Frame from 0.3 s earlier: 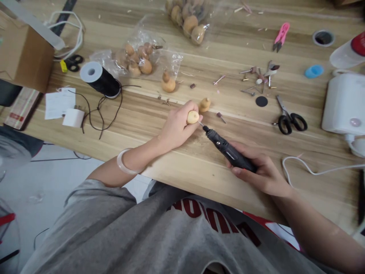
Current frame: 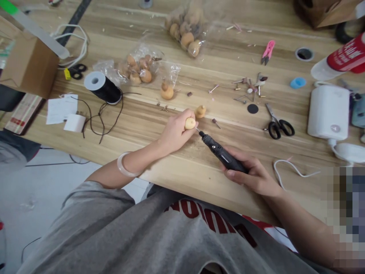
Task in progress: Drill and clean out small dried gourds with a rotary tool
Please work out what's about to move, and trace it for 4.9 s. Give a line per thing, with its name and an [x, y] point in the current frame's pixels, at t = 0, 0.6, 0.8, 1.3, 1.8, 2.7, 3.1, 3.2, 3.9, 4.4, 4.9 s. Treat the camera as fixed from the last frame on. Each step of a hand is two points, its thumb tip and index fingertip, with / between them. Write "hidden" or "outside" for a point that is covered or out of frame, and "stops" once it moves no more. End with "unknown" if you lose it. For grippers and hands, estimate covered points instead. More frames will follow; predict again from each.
small pale dried gourd: [190, 123] [189, 122] [188, 123] [189, 123] [189, 123] [178, 112] [189, 127] [191, 130] [192, 136] [190, 129] [185, 123]
black rotary tool: [223, 155] [223, 156] [222, 156] [222, 156] [223, 157] [233, 147] [250, 127] [250, 127] [257, 119] [263, 118] [263, 118]
left hand: [196, 124]/[191, 127] [197, 123]/[191, 125] [196, 123]/[191, 125] [197, 123]/[191, 126] [197, 124]/[192, 126] [191, 116]/[183, 115] [210, 138]/[195, 133] [211, 142]/[196, 136] [209, 119]/[196, 134] [204, 113]/[193, 123] [192, 114]/[184, 118]
right hand: [225, 172]/[215, 149] [229, 181]/[216, 148] [229, 180]/[216, 148] [228, 182]/[217, 149] [228, 181]/[215, 149] [232, 163]/[229, 138] [253, 141]/[254, 125] [252, 140]/[254, 125] [263, 132]/[263, 121] [249, 144]/[241, 142] [241, 146]/[234, 147]

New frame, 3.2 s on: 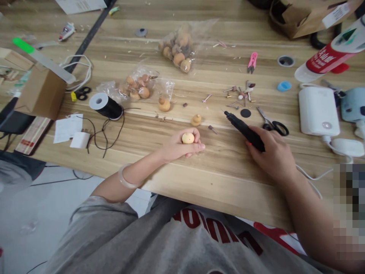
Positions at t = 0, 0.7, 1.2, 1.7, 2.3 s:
small pale dried gourd: [188, 139] [190, 144] [187, 138] [183, 133] [190, 136]
black rotary tool: [245, 131] [251, 123] [254, 122] stops
left hand: [208, 149]/[193, 144] [203, 128]/[194, 142] [198, 123]/[190, 131] [189, 124]/[181, 128] [198, 127]/[198, 131]
right hand: [249, 143]/[248, 128] [258, 135]/[256, 124] [246, 147]/[238, 146] [238, 150]/[232, 151] [239, 150]/[232, 151]

